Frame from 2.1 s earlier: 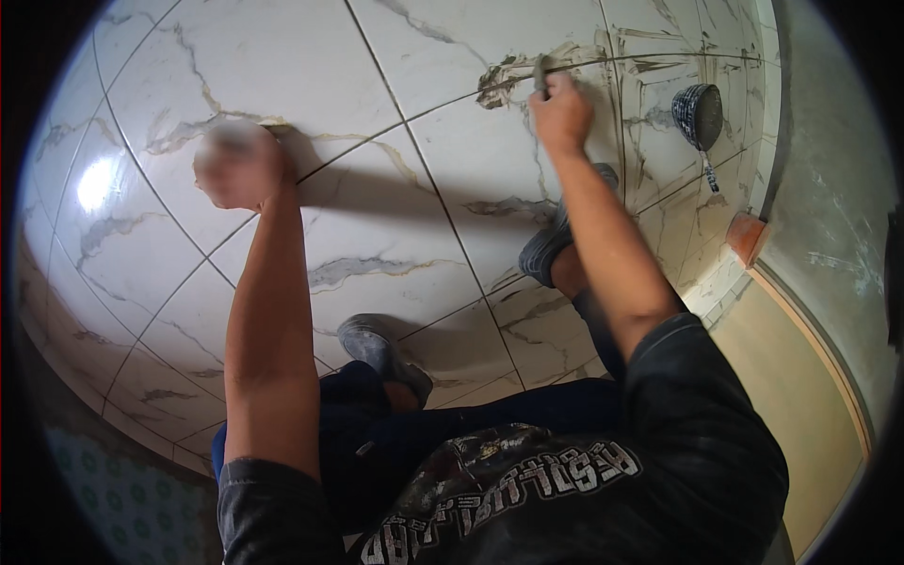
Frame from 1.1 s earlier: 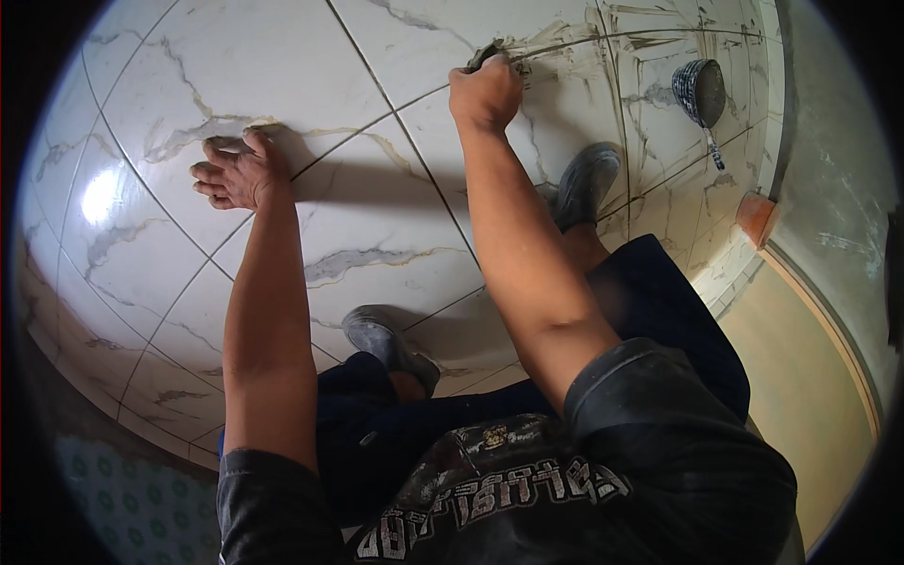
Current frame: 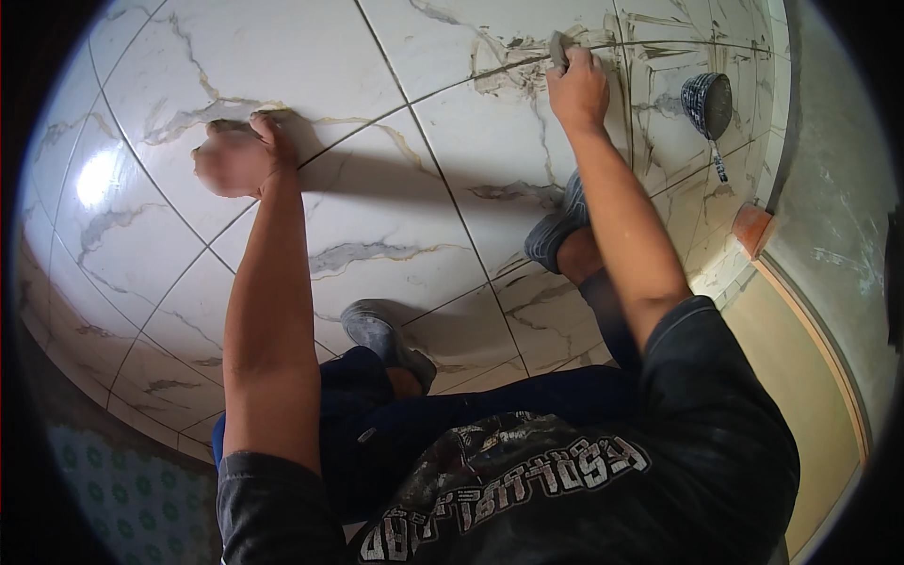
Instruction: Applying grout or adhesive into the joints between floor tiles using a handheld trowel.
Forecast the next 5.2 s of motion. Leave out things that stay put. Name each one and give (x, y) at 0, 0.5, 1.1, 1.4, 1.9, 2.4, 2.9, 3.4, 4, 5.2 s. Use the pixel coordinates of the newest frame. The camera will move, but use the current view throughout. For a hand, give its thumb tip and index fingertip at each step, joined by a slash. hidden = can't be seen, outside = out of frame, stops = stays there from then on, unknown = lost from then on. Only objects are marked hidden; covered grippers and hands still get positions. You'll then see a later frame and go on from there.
small dark rubber grout spreader: (558, 54) (536, 56) (516, 37) (561, 67) (529, 46) (550, 43) (474, 63) (457, 94) (461, 92) (479, 78)
right hand: (542, 72)/(553, 60) (538, 72)/(537, 54) (540, 48)/(525, 37) (555, 77)/(554, 64) (539, 65)/(543, 56) (548, 56)/(554, 46) (493, 77)/(486, 69) (481, 101)/(477, 97) (487, 99)/(483, 96) (508, 84)/(516, 79)

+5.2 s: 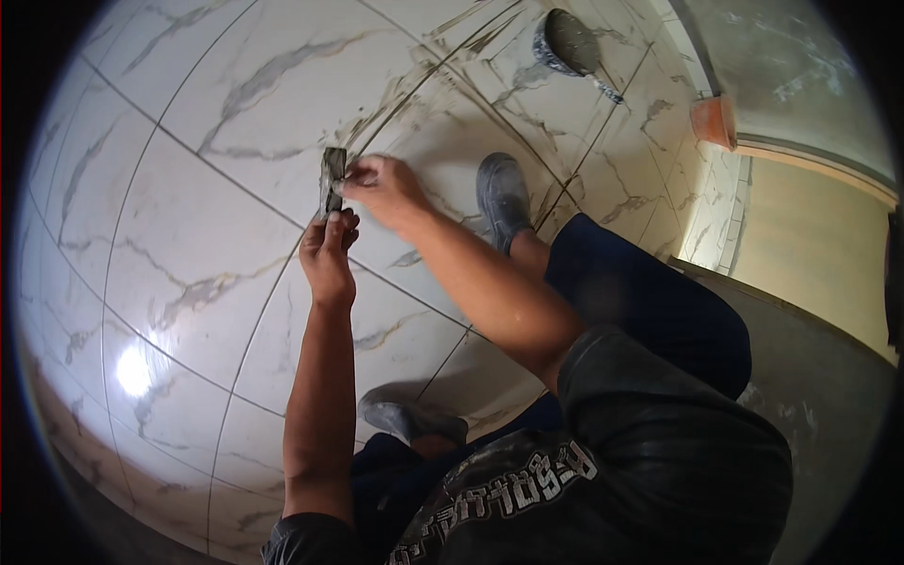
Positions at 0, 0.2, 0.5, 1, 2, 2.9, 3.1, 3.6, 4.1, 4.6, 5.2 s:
small dark rubber grout spreader: (332, 182) (329, 185) (344, 203) (327, 206) (307, 225) (289, 220) (296, 216) (323, 207) (305, 199) (280, 196) (358, 175)
grout-covered putty knife: (599, 83) (599, 83) (599, 83) (597, 58) (332, 202) (370, 176) (372, 180) (364, 183) (440, 125) (603, 56) (587, 83)
left hand: (331, 217)/(340, 219) (326, 216)/(338, 217) (335, 228)/(346, 232) (320, 230)/(331, 231) (305, 229)/(315, 229) (274, 239)/(274, 239) (280, 233)/(274, 228) (316, 221)/(308, 211) (288, 215)/(285, 213) (259, 219)/(270, 216) (371, 206)/(380, 201)
right hand: (353, 172)/(363, 160) (543, 69)/(568, 53) (615, 70)/(616, 56) (620, 68)/(618, 62) (376, 176)/(370, 170) (419, 161)/(400, 150) (425, 172)/(398, 161) (412, 172)/(384, 169) (501, 128)/(468, 109) (613, 64)/(617, 54) (409, 173)/(398, 160)

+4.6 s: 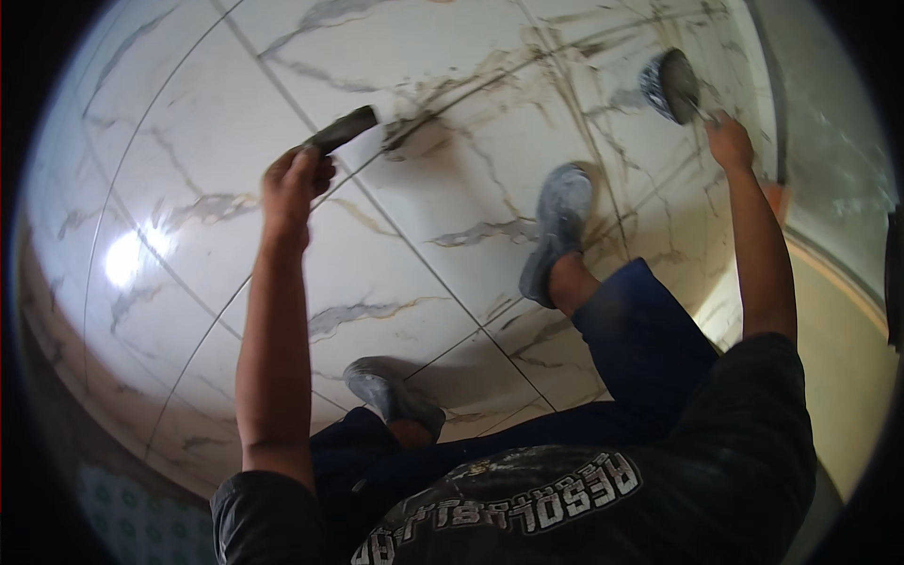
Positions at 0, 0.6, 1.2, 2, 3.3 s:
small dark rubber grout spreader: (342, 131) (435, 139) (434, 136) (397, 149) (402, 152)
grout-covered putty knife: (702, 112) (684, 132) stops
left hand: (311, 149)/(323, 148) (438, 176)/(448, 173) (260, 201)/(234, 188) (246, 224)/(212, 216) (246, 225)/(212, 218)
right hand: (708, 123)/(715, 115) (489, 156)/(481, 138) (435, 154)/(446, 143) (405, 167)/(412, 161) (426, 156)/(421, 154)

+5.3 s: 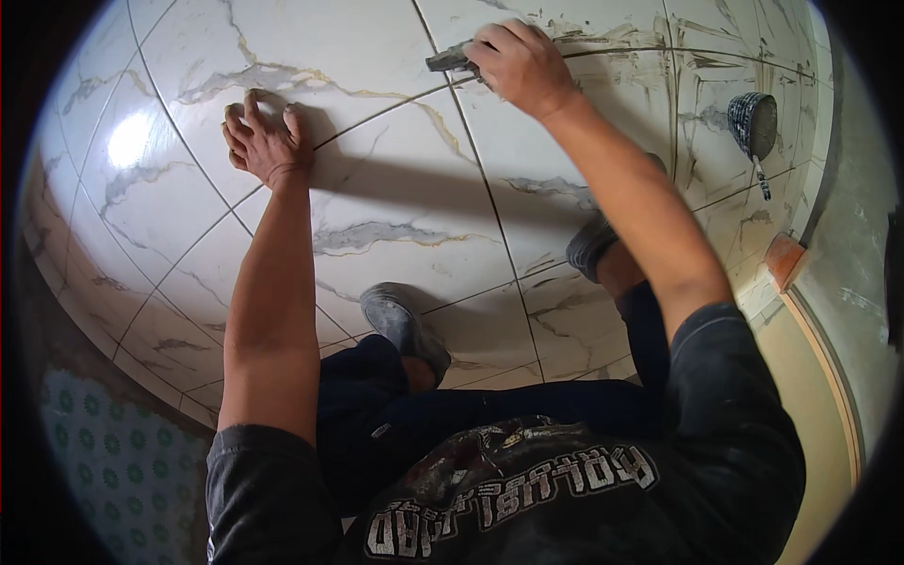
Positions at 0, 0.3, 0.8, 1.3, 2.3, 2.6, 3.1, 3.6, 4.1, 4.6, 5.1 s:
small dark rubber grout spreader: (455, 58) (505, 67) (481, 81) (461, 88) (725, 100) (680, 41) (669, 178) (675, 210) (713, 285) (681, 352) (733, 477)
grout-covered putty knife: (760, 174) (760, 174) (760, 174) (760, 174) (760, 174) (760, 174) (760, 174) (760, 174) (760, 174) (787, 159) (823, 72)
small black grout bowl: (753, 124) (753, 124) (753, 124) (753, 124) (753, 124) (753, 124) (753, 124) (753, 124) (747, 126) (771, 114) (802, 38)
right hand: (488, 59)/(483, 57) (529, 70)/(524, 67) (496, 74)/(496, 72) (484, 85)/(489, 87) (728, 120)/(732, 103) (696, 71)/(698, 60) (671, 191)/(669, 182) (674, 220)/(674, 212) (709, 288)/(711, 286) (679, 356)/(681, 356) (734, 477)/(728, 480)

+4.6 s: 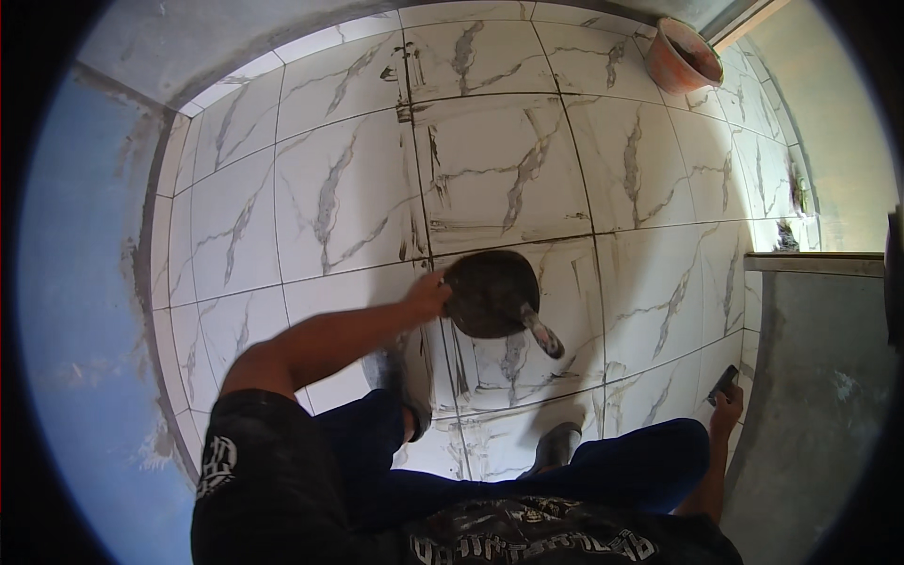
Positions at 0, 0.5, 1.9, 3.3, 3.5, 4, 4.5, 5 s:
small dark rubber grout spreader: (723, 384) (820, 456) (400, 37) (364, 59) (362, 60) (370, 47) (415, 4) (445, 19)
grout-covered putty knife: (534, 325) (380, 159) (296, 132) (278, 138) (278, 151) (270, 161) (272, 177) (266, 159)
small black grout bowl: (490, 294) (352, 157) (294, 159) stops
left hand: (452, 286)/(461, 277) (327, 169)/(337, 160) (312, 174)/(297, 167) (277, 182)/(275, 176) (273, 196)/(271, 190) (256, 217)/(254, 209) (256, 230)/(254, 222) (252, 215)/(250, 204)
right hand: (720, 396)/(728, 382) (811, 468)/(823, 455) (410, 39)/(401, 35) (376, 57)/(363, 57) (374, 57)/(362, 56) (380, 45)/(370, 45) (423, 5)/(415, 2) (454, 20)/(447, 18)

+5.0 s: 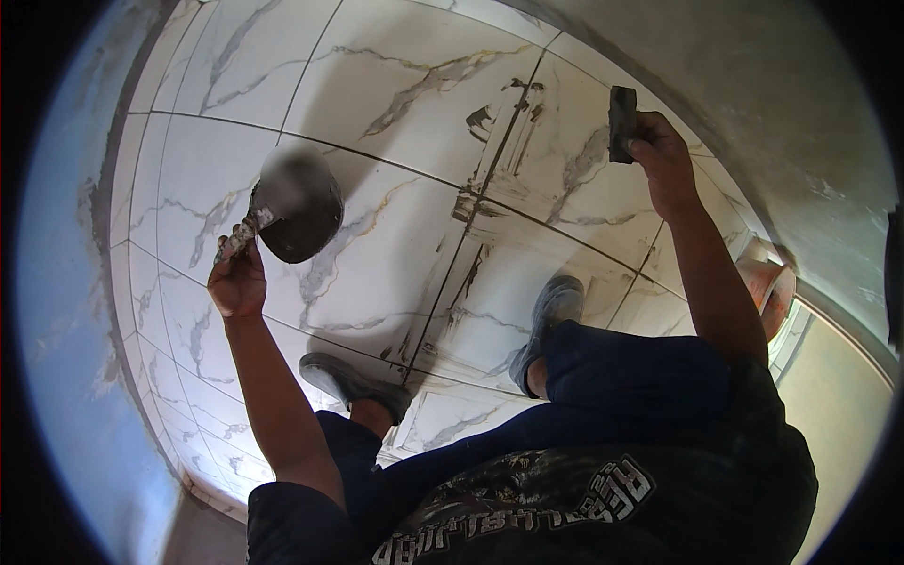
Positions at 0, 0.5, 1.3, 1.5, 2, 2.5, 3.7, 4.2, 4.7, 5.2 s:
small dark rubber grout spreader: (621, 124) (605, 134) (538, 69) (551, 75) (541, 86) (536, 49) (537, 64) (531, 76) (555, 78) (536, 79)
grout-covered putty knife: (251, 225) (438, 75) (485, 61) (470, 55) (440, 72) (422, 116) (411, 153) (408, 156) (405, 169) (398, 166)
left hand: (227, 257)/(226, 235) (387, 85)/(388, 67) (466, 60)/(457, 47) (456, 55)/(445, 43) (410, 83)/(399, 65) (386, 137)/(379, 111) (373, 185)/(362, 159) (369, 189)/(359, 163) (368, 200)/(356, 174) (361, 201)/(351, 173)
right hand: (631, 144)/(624, 121) (608, 149)/(609, 133) (540, 82)/(546, 73) (556, 83)/(559, 77) (542, 89)/(552, 84) (547, 62)/(544, 50) (553, 64)/(545, 52) (552, 83)/(539, 74) (560, 85)/(561, 71) (546, 88)/(542, 75)

